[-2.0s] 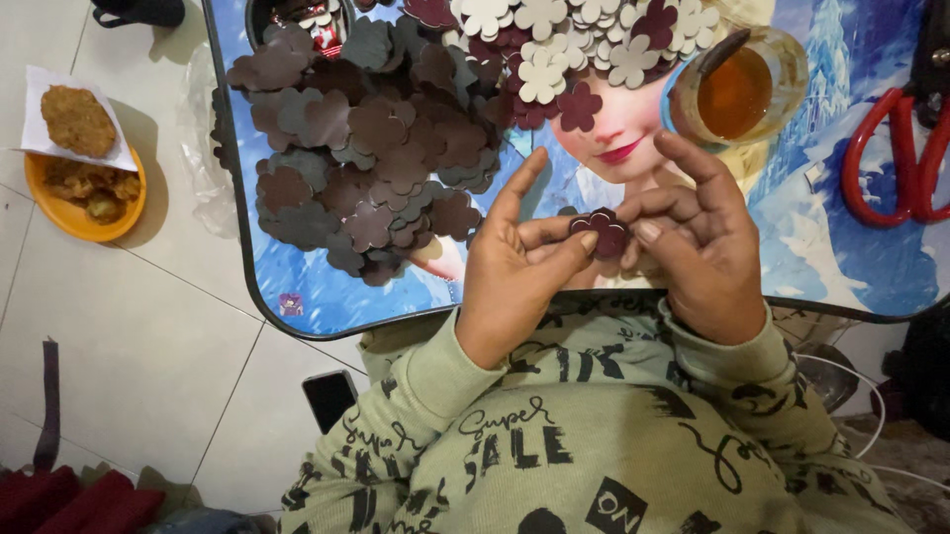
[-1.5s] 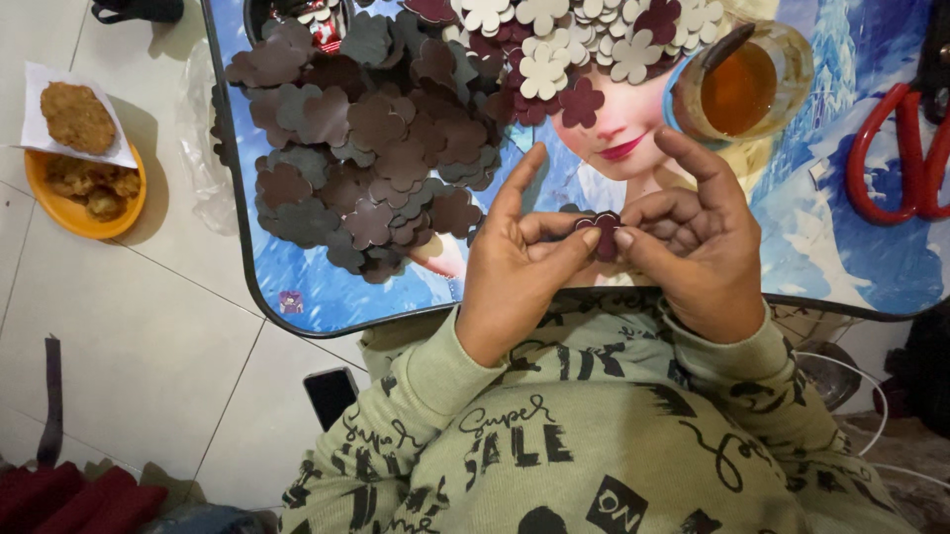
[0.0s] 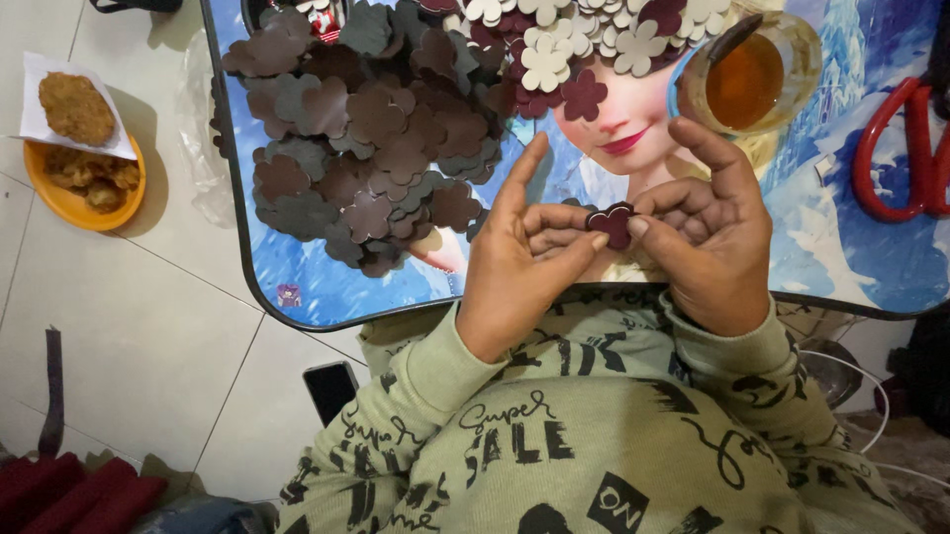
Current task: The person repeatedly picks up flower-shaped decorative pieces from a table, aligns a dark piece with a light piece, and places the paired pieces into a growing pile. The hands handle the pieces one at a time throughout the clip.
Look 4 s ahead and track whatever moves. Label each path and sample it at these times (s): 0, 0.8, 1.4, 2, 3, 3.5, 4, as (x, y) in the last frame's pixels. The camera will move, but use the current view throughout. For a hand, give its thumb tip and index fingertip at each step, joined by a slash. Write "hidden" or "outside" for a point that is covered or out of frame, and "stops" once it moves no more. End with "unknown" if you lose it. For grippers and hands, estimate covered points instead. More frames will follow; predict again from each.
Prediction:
layered maroon and brown flower: (610, 224) (615, 226) (614, 226) (617, 225) (614, 226) (611, 233) (603, 270)
left hand: (596, 240)/(536, 142) (594, 231)/(540, 141) (597, 232)/(546, 141) (596, 232)/(543, 142) (592, 236)/(545, 143) (601, 248)/(553, 146) (600, 273)/(557, 173)
right hand: (643, 221)/(683, 130) (665, 209)/(685, 132) (631, 220)/(674, 132) (674, 210)/(685, 137) (634, 221)/(678, 131) (626, 236)/(674, 138) (630, 251)/(690, 139)

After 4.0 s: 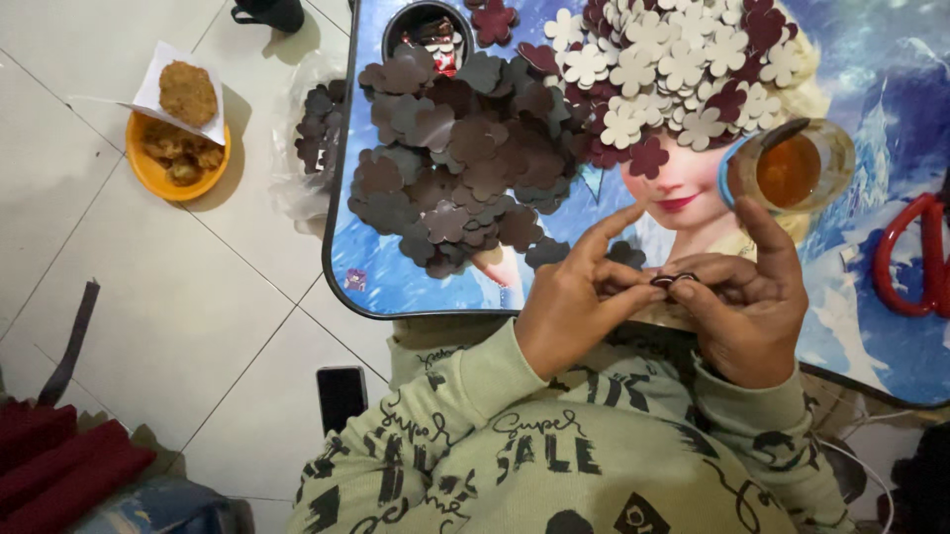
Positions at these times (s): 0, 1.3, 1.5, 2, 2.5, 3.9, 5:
layered maroon and brown flower: (672, 280) (543, 22) hidden hidden hidden outside hidden
small maroon flower with white back: (647, 157) (647, 157) (647, 157) (647, 157) (647, 157) (692, 176) (680, 270)
left hand: (656, 295)/(633, 206) (535, 36)/(551, 23) outside (560, 49)/outside (559, 55)/outside (731, 150)/(765, 85) (677, 264)/(666, 201)
right hand: (681, 284)/(746, 200) (707, 276)/(744, 206) (704, 275)/(743, 205) (705, 273)/(745, 203) (710, 274)/(749, 206) (769, 207)/(831, 175) (739, 304)/(738, 274)

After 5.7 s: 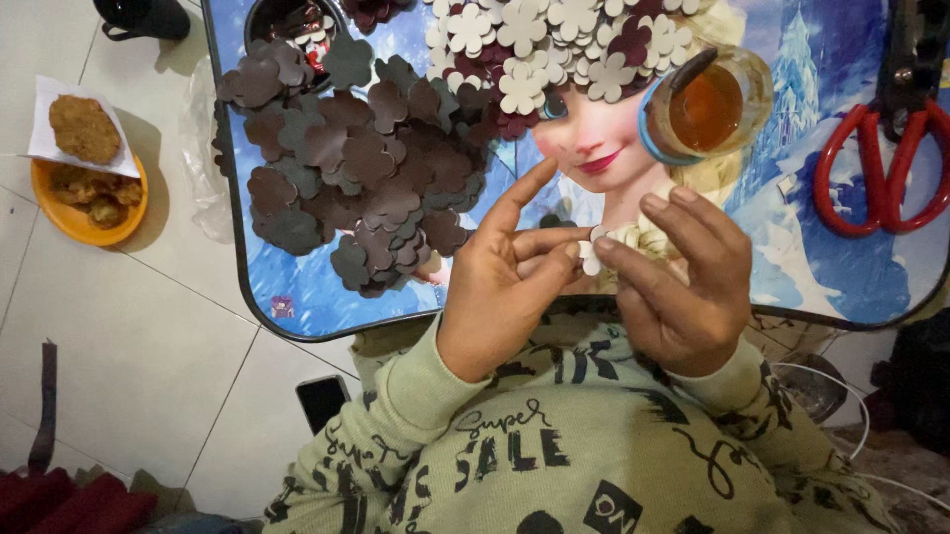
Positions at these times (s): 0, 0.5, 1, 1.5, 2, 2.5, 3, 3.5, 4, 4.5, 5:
small maroon flower with white back: (595, 251) (596, 251) (589, 258) (570, 304) (648, 246) (631, 243) (609, 261) (580, 263) stops
brown flower with dark gray back: (557, 227) (557, 227) (557, 227) (557, 227) (554, 234) (580, 270) (575, 260) stops
left hand: (571, 250)/(550, 166) (566, 247)/(543, 165) (559, 256)/(541, 176) (544, 295)/(542, 241) (548, 302)/(546, 249) (553, 282)/(563, 261) (538, 244)/(572, 219) (539, 246)/(565, 212) (532, 242)/(558, 206) (559, 266)/(540, 189) (559, 258)/(539, 188)
right hand: (630, 267)/(606, 242) (624, 282)/(597, 260) (645, 258)/(649, 241) (591, 308)/(604, 296) (667, 266)/(720, 228) (656, 259)/(697, 211) (635, 265)/(658, 191) (609, 265)/(629, 188) (600, 260)/(625, 183) (597, 263)/(622, 186) (616, 258)/(634, 186)

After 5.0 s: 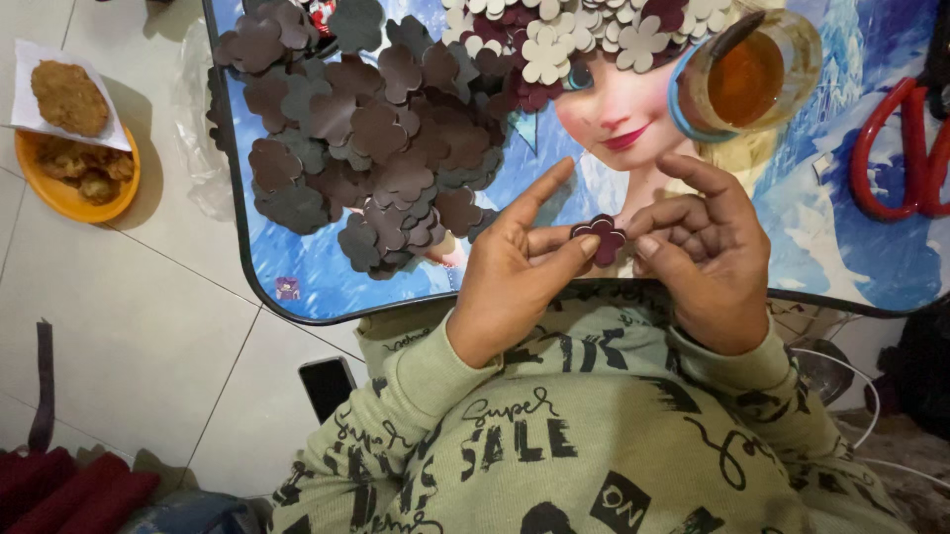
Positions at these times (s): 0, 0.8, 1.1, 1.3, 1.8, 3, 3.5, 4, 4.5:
small maroon flower with white back: (601, 242) (604, 240) (607, 239) (609, 242) (610, 242) (514, 43) outside stops
brown flower with dark gray back: (598, 237) (603, 236) (606, 236) (608, 239) (611, 239) (508, 42) hidden hidden hidden
left hand: (589, 240)/(567, 164) (578, 233)/(556, 160) (587, 249)/(557, 170) (590, 248)/(558, 162) (590, 250)/(562, 165) (478, 79)/outside (545, 82)/(540, 10) (545, 80)/(554, 16) (615, 181)/(615, 134)
right hand: (648, 241)/(671, 163) (632, 240)/(674, 152) (635, 238)/(678, 150) (652, 232)/(689, 151) (664, 222)/(686, 148) (655, 241)/(702, 153) (642, 250)/(670, 171) (633, 254)/(652, 183) (699, 234)/(686, 194)

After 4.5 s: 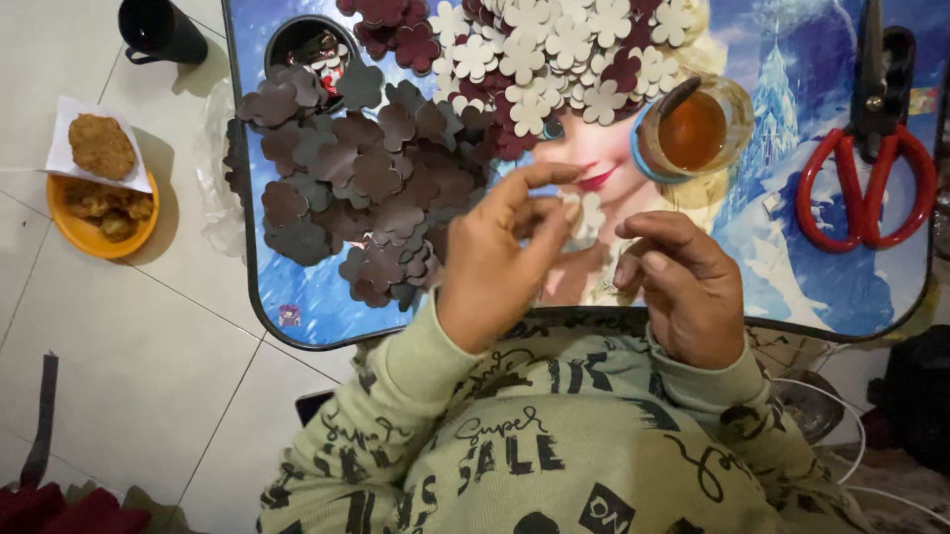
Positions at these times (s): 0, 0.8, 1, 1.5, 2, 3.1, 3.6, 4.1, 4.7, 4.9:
small maroon flower with white back: (585, 217) (578, 248) (577, 247) (576, 246) (590, 248) (584, 243) (575, 245) (579, 247) (603, 238) (603, 235)
left hand: (571, 215)/(570, 176) (560, 249)/(537, 172) (562, 246)/(536, 167) (552, 247)/(527, 182) (573, 245)/(541, 172) (564, 241)/(526, 166) (558, 240)/(519, 165) (556, 240)/(518, 165) (483, 300)/(463, 253) (445, 388)/(440, 373)
right hand: (650, 261)/(636, 226) (601, 275)/(586, 248) (600, 272)/(583, 243) (630, 268)/(619, 247) (665, 182)/(713, 136) (625, 271)/(617, 247) (608, 267)/(585, 238) (635, 255)/(643, 226) (619, 247)/(667, 201) (618, 245)/(665, 204)

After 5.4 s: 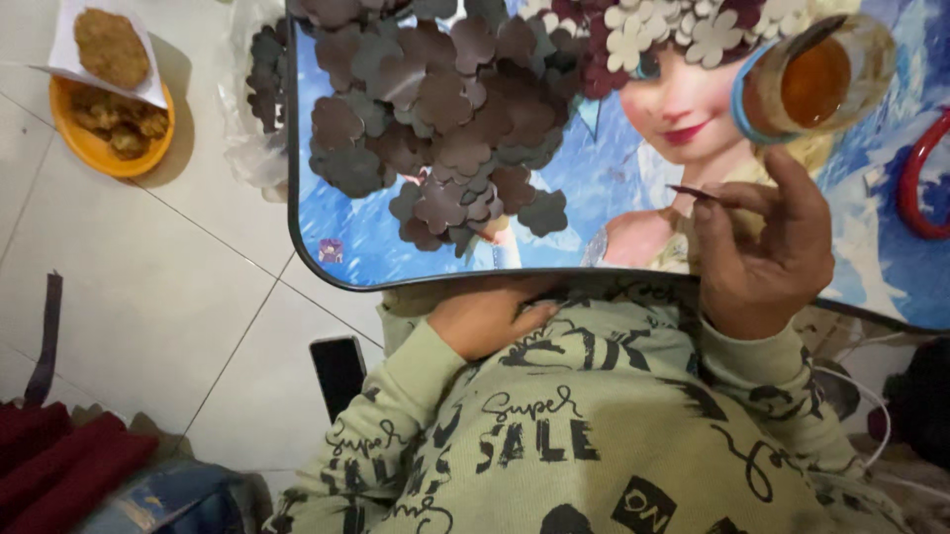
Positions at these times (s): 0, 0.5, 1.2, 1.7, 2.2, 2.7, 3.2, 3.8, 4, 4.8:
small maroon flower with white back: (695, 193) (704, 194) (699, 192) (694, 192) (695, 193) (695, 196) (639, 214) (611, 208) (610, 208) (597, 196)
dark gray and brown flower: hidden hidden (586, 152) (595, 156) (613, 162) (619, 152) (609, 136) (597, 140) (593, 141) (589, 134)
left hand: (551, 315)/(549, 291) (487, 286)/(484, 276) (579, 206)/(586, 150) (588, 172)/(586, 135) (599, 159)/(601, 144) (627, 188)/(607, 153) (606, 156)/(598, 149) (588, 161)/(588, 149) (586, 158)/(583, 141) (578, 139)/(572, 125)
right hand: (709, 203)/(775, 161) (720, 208)/(790, 160) (711, 204)/(786, 158) (707, 207)/(777, 161) (714, 211)/(785, 161) (716, 211)/(785, 158) (662, 227)/(698, 145) (633, 216)/(666, 125) (631, 213)/(661, 118) (619, 204)/(629, 102)

